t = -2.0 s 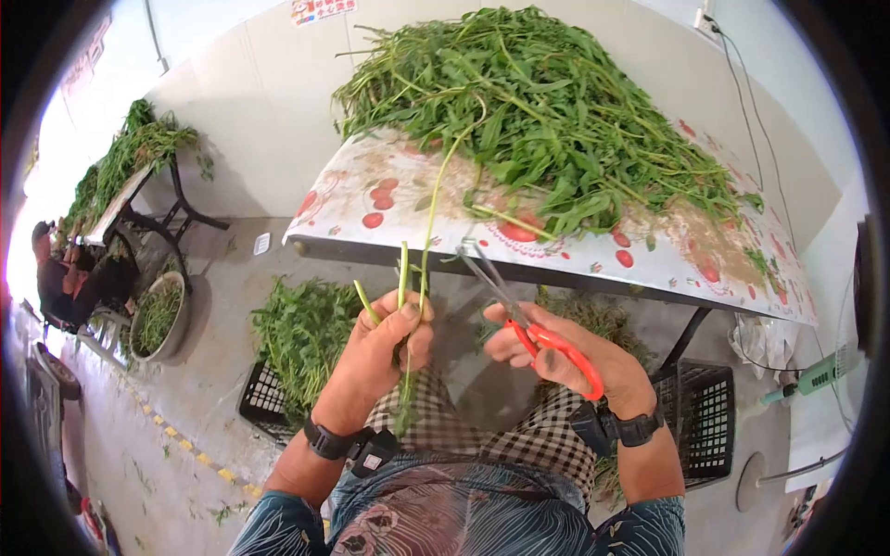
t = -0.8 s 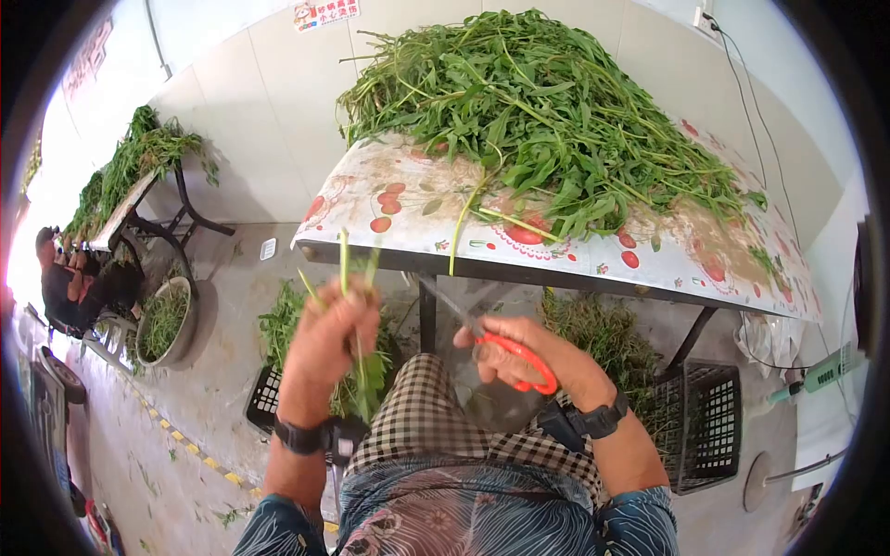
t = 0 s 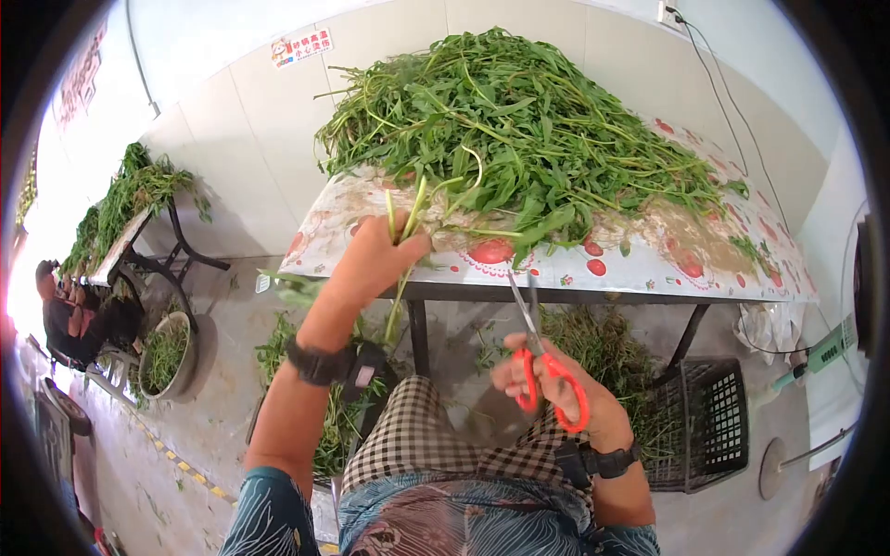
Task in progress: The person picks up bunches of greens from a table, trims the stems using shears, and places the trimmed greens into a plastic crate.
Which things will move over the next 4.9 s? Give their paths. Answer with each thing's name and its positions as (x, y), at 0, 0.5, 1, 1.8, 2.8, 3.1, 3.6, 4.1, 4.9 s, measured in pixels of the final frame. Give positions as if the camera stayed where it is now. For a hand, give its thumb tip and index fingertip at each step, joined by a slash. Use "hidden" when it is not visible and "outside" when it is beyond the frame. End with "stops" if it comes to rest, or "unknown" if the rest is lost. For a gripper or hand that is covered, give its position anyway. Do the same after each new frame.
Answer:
red-handled shears: (542, 361) (536, 336) (606, 338) (660, 241) (647, 257) (659, 254) (671, 249) (668, 250) (683, 246)
small bunch of green stems: (382, 257) (439, 349) (367, 361) (332, 457) (324, 461) (306, 463) (298, 458) (303, 448) (314, 458)
left hand: (420, 240)/(413, 245) (473, 344)/(463, 344) (364, 335)/(380, 327) (309, 438)/(314, 437) (295, 451)/(300, 449) (278, 454)/(286, 453) (271, 448)/(273, 445) (295, 447)/(298, 445) (298, 448)/(302, 448)
right hand: (548, 364)/(512, 348) (515, 347)/(511, 319) (616, 321)/(592, 305) (662, 210)/(651, 199) (657, 215)/(643, 233) (606, 238)/(642, 212) (636, 235)/(653, 215) (652, 224)/(656, 214) (648, 234)/(668, 217)

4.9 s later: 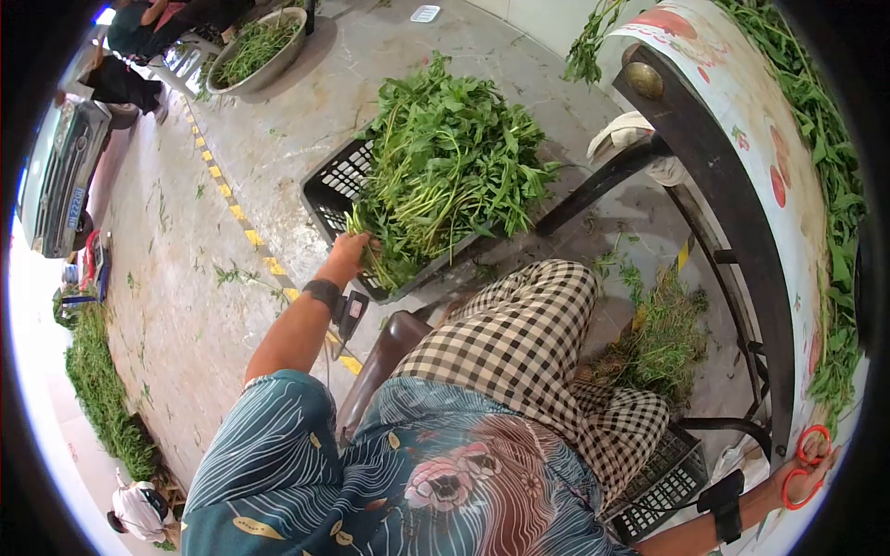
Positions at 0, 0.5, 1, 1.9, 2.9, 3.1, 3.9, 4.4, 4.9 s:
red-handled shears: (808, 464) (807, 464) (807, 464) hidden (843, 382) hidden hidden (849, 381) hidden
small bunch of green stems: (380, 254) (380, 259) (398, 255) hidden hidden hidden hidden hidden hidden
left hand: (368, 234)/(372, 234) (367, 225)/(371, 228) (387, 240)/(392, 241) (791, 364)/(789, 356) (831, 402)/(836, 400) (832, 402)/(835, 400) (833, 404)/(836, 400) (833, 399)/(836, 394) (835, 398)/(835, 389)

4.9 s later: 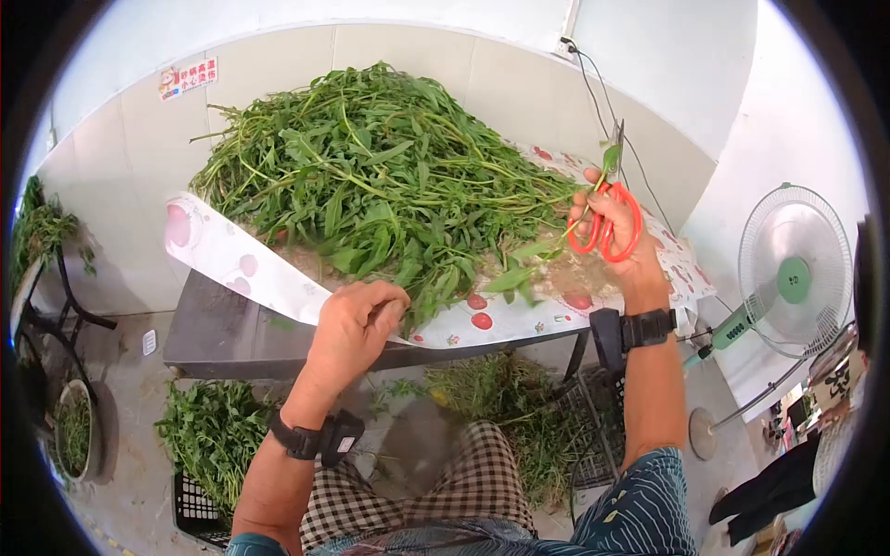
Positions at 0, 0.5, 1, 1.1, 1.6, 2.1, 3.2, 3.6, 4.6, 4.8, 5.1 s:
red-handled shears: (608, 202) (437, 258) (515, 282) (521, 289) (510, 284) (510, 301) (471, 183) (498, 204) (600, 190) (603, 195) (586, 207)
single thin green stem with leafy tip: (556, 243) (409, 275) (388, 282) (386, 281) (401, 299) (404, 302) (368, 274) (369, 276) stops
long thick branching leafy stalk: hidden hidden hidden hidden hidden hidden hidden hidden (534, 198) (545, 193) (526, 170)
left hand: (399, 305)/(400, 300) (402, 309)/(398, 277) (383, 293)/(387, 290) (381, 293)/(386, 288) (396, 312)/(399, 309) (398, 317)/(400, 313) (371, 278)/(371, 282) (375, 280)/(375, 287) stops
right hand: (594, 196)/(586, 177) (413, 267)/(406, 239) (529, 273)/(484, 253) (533, 287)/(490, 262) (495, 276)/(479, 272) (498, 300)/(479, 281) (483, 189)/(473, 173) (501, 207)/(492, 192) (591, 177)/(593, 163) (579, 185)/(585, 171) (570, 200)/(572, 186)

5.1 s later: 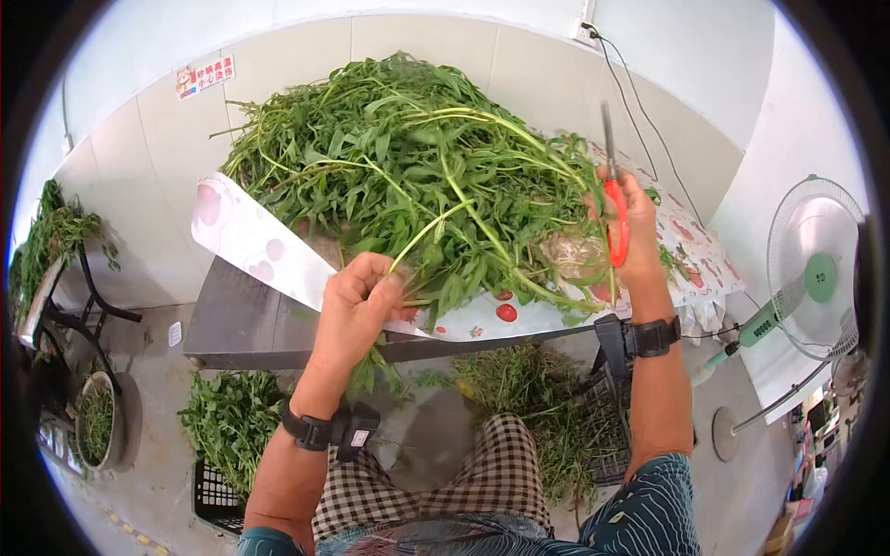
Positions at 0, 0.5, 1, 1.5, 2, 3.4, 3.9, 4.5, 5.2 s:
red-handled shears: (613, 195) (568, 226) (602, 226) (618, 230) (613, 349) (561, 324) (566, 326) (539, 343) (560, 325)
long thick branching leafy stalk: (549, 156) (475, 186) (487, 209) (460, 244) stops
right hand: (596, 188)/(598, 172) (543, 232)/(543, 205) (582, 216)/(581, 200) (622, 209)/(601, 199) (656, 341)/(569, 326) (580, 291)/(533, 306) (607, 319)/(530, 293) (581, 314)/(505, 326) (590, 301)/(531, 309)

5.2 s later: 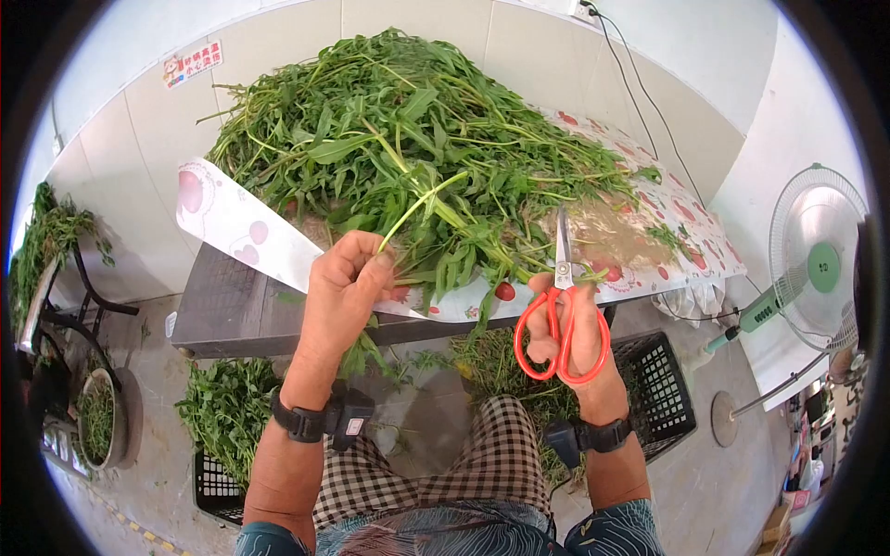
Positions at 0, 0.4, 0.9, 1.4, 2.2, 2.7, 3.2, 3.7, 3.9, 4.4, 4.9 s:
red-handled shears: (562, 306) (559, 316) (546, 317) (543, 319) (546, 320) (542, 319) (544, 321) (608, 304) (584, 303) (552, 303) (568, 271)
left hand: (387, 253)/(390, 257) (389, 253)/(392, 256) (388, 255)/(391, 258) (390, 253)/(392, 256) (391, 257)/(394, 260) (390, 256)/(393, 258) (391, 256)/(392, 260) (390, 257)/(393, 259) (388, 257)/(393, 260) (382, 250)/(390, 258) (369, 244)/(385, 254)
right hand: (594, 281)/(531, 288) (605, 302)/(516, 288) (565, 292)/(512, 294) (544, 313)/(510, 307) (541, 319)/(515, 310) (536, 317)/(512, 311) (540, 318)/(514, 313) (625, 294)/(569, 289) (610, 278)/(550, 275) (592, 293)/(506, 279) (534, 285)/(544, 253)

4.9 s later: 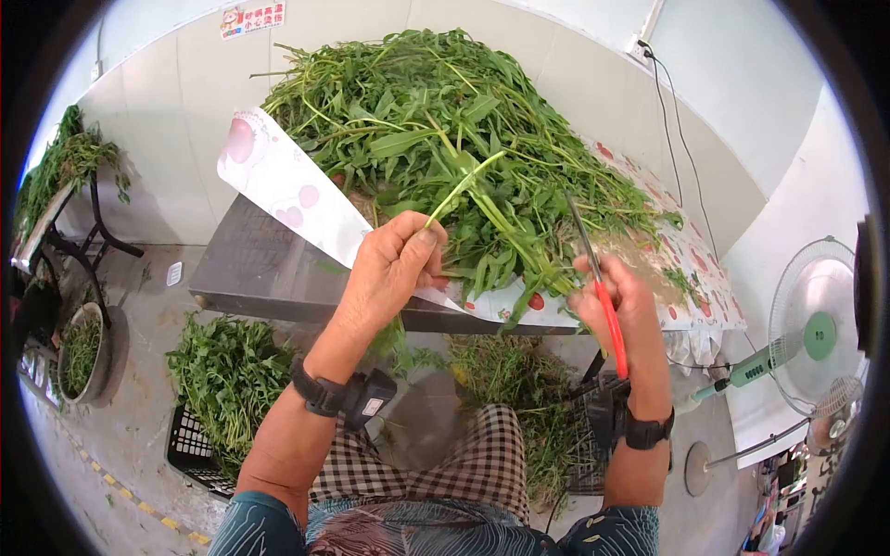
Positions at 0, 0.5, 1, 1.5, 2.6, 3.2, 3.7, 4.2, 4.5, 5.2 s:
red-handled shears: (602, 292) (537, 260) (576, 281) (539, 307) (538, 307) (542, 305) (539, 303) stops
single thin green stem with leafy tip: (426, 228) (428, 235) (426, 237) (431, 238) (433, 240) stops
long thick branching leafy stalk: (491, 210) (481, 218) (492, 220) (466, 241) (464, 249) (468, 243) (469, 242) (469, 242) (470, 241) (463, 241)
left hand: (430, 230)/(441, 243) (436, 240)/(444, 245) (436, 239)/(445, 243) (437, 242)/(446, 243) (440, 246)/(449, 247) (445, 242)/(449, 253) (446, 245)/(450, 252) stops
right hand: (572, 298)/(581, 272) (535, 260)/(534, 235) (555, 275)/(569, 245) (523, 309)/(531, 274) (520, 313)/(526, 278) (527, 304)/(534, 272) (525, 305)/(531, 270) (524, 308)/(530, 272) (525, 308)/(531, 272) (515, 306)/(521, 268)

